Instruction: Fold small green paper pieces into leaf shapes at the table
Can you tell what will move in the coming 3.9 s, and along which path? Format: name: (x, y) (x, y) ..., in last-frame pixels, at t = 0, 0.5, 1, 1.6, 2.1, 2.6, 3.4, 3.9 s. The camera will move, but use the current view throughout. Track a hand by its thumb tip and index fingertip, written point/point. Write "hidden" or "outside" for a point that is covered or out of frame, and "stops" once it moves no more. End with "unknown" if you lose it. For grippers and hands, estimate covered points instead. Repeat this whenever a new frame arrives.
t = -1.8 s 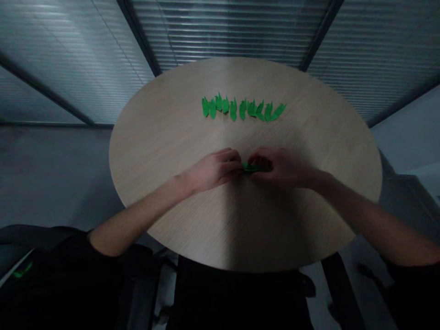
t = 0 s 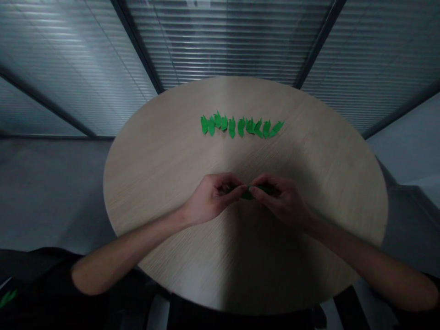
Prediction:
left hand: (247, 189)/(245, 195) (245, 184)/(242, 194) (240, 172)/(243, 190) (246, 186)/(246, 182) (249, 197)/(250, 185) (247, 194)/(245, 167) (248, 192)/(247, 184) (247, 186)/(242, 172)

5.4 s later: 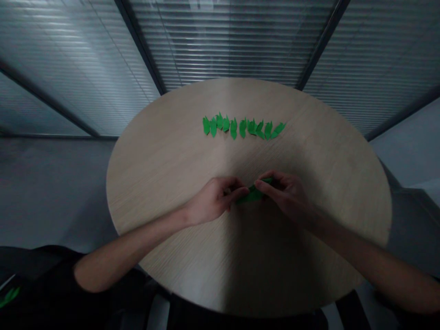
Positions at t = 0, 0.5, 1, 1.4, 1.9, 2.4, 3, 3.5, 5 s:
left hand: (249, 190)/(243, 200) (243, 194)/(241, 190) (246, 206)/(249, 203) (245, 203)/(248, 201) (244, 199)/(245, 200) (243, 198)/(243, 202) (242, 201)/(241, 204) (243, 197)/(239, 204) (242, 197)/(236, 202)
right hand: (254, 182)/(256, 187) (256, 192)/(261, 196) (257, 197)/(249, 195) (252, 202)/(247, 199) (253, 199)/(251, 200) (252, 200)/(253, 202) (254, 201)/(253, 205) (252, 198)/(256, 202) (252, 197)/(258, 200)

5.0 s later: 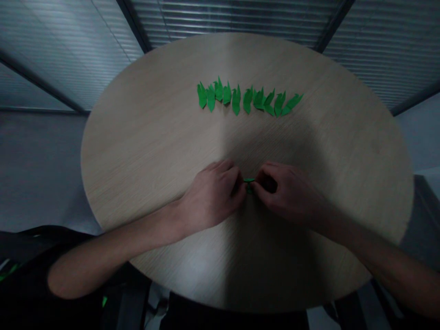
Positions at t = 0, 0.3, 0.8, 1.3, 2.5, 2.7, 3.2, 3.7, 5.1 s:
left hand: (243, 184)/(237, 189) (242, 184)/(238, 189) (243, 184)/(241, 179) (239, 183)/(238, 178) (243, 184)/(239, 178) (242, 184)/(239, 178) (243, 185)/(244, 175) (247, 184)/(251, 184) (244, 181)/(239, 184)
right hand: (255, 184)/(262, 187) (256, 184)/(262, 185) (256, 184)/(262, 186) (255, 183)/(261, 185) (259, 184)/(269, 183) (260, 185)/(269, 183) (258, 184)/(252, 178) (261, 185)/(256, 177) (256, 179)/(260, 183)

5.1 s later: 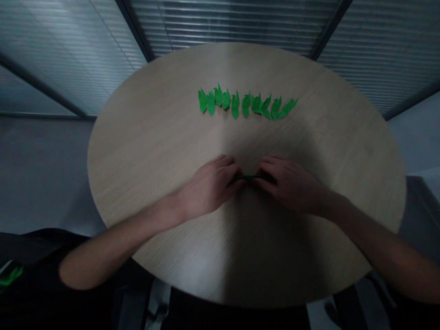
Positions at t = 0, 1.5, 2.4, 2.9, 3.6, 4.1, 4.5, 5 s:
left hand: (244, 181)/(239, 185) (240, 175)/(232, 178) (243, 184)/(239, 187) (242, 180)/(235, 185) (242, 180)/(231, 184) (240, 180)/(231, 173) (242, 184)/(253, 184) (236, 199)/(251, 188)
right hand: (255, 179)/(259, 183) (254, 177)/(262, 182) (259, 183)/(261, 185) (255, 183)/(263, 187) (255, 181)/(263, 184) (254, 182)/(263, 185) (255, 180)/(259, 173) (263, 193)/(252, 185)

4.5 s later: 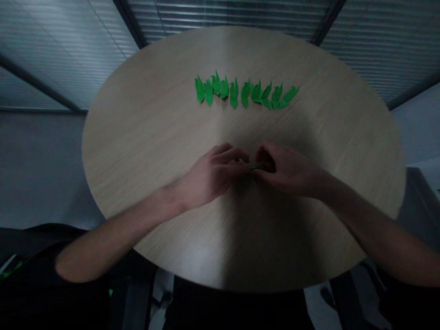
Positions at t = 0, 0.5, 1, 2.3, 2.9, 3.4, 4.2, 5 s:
small green folded paper: (252, 169) (252, 170) (249, 170) (247, 170) (247, 171) (246, 172) (261, 142) (255, 146)
left hand: (242, 175)/(253, 175) (236, 190)/(251, 179) (232, 193)/(249, 179) (234, 203)/(244, 176) (218, 173)/(230, 160) (237, 180)/(240, 166) (253, 131)/(248, 136) (256, 151)/(248, 157)
right hand: (255, 172)/(259, 164) (263, 184)/(251, 177) (262, 194)/(246, 178) (263, 191)/(245, 179) (273, 195)/(255, 179) (273, 194)/(254, 181) (260, 139)/(255, 148) (256, 152)/(252, 149)

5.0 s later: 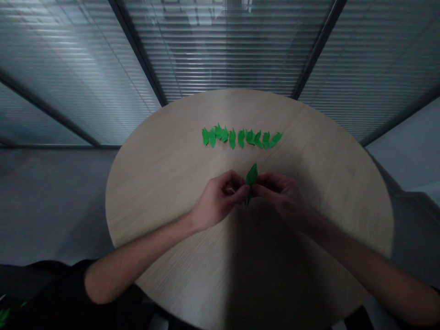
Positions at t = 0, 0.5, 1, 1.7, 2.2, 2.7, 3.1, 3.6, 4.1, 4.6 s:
small green folded paper: (250, 182) (250, 183) (250, 182) (251, 181) (250, 177) (249, 178) (246, 175) (247, 172) (252, 179) (252, 181)
left hand: (251, 187)/(245, 191) (250, 181)/(247, 182) (247, 185)/(242, 184) (248, 186)/(243, 185) (246, 187)/(241, 189) (245, 189)/(245, 189) (248, 185)/(243, 190) (251, 176)/(245, 184) (254, 181)/(249, 189) (252, 184)/(249, 192)
right hand: (251, 188)/(248, 184) (251, 186)/(255, 182) (251, 184)/(256, 182) (251, 186)/(254, 186) (252, 186)/(251, 185) (256, 186)/(254, 187) (256, 190)/(246, 185) (256, 193)/(244, 181) (260, 193)/(266, 186) (259, 192)/(260, 192)

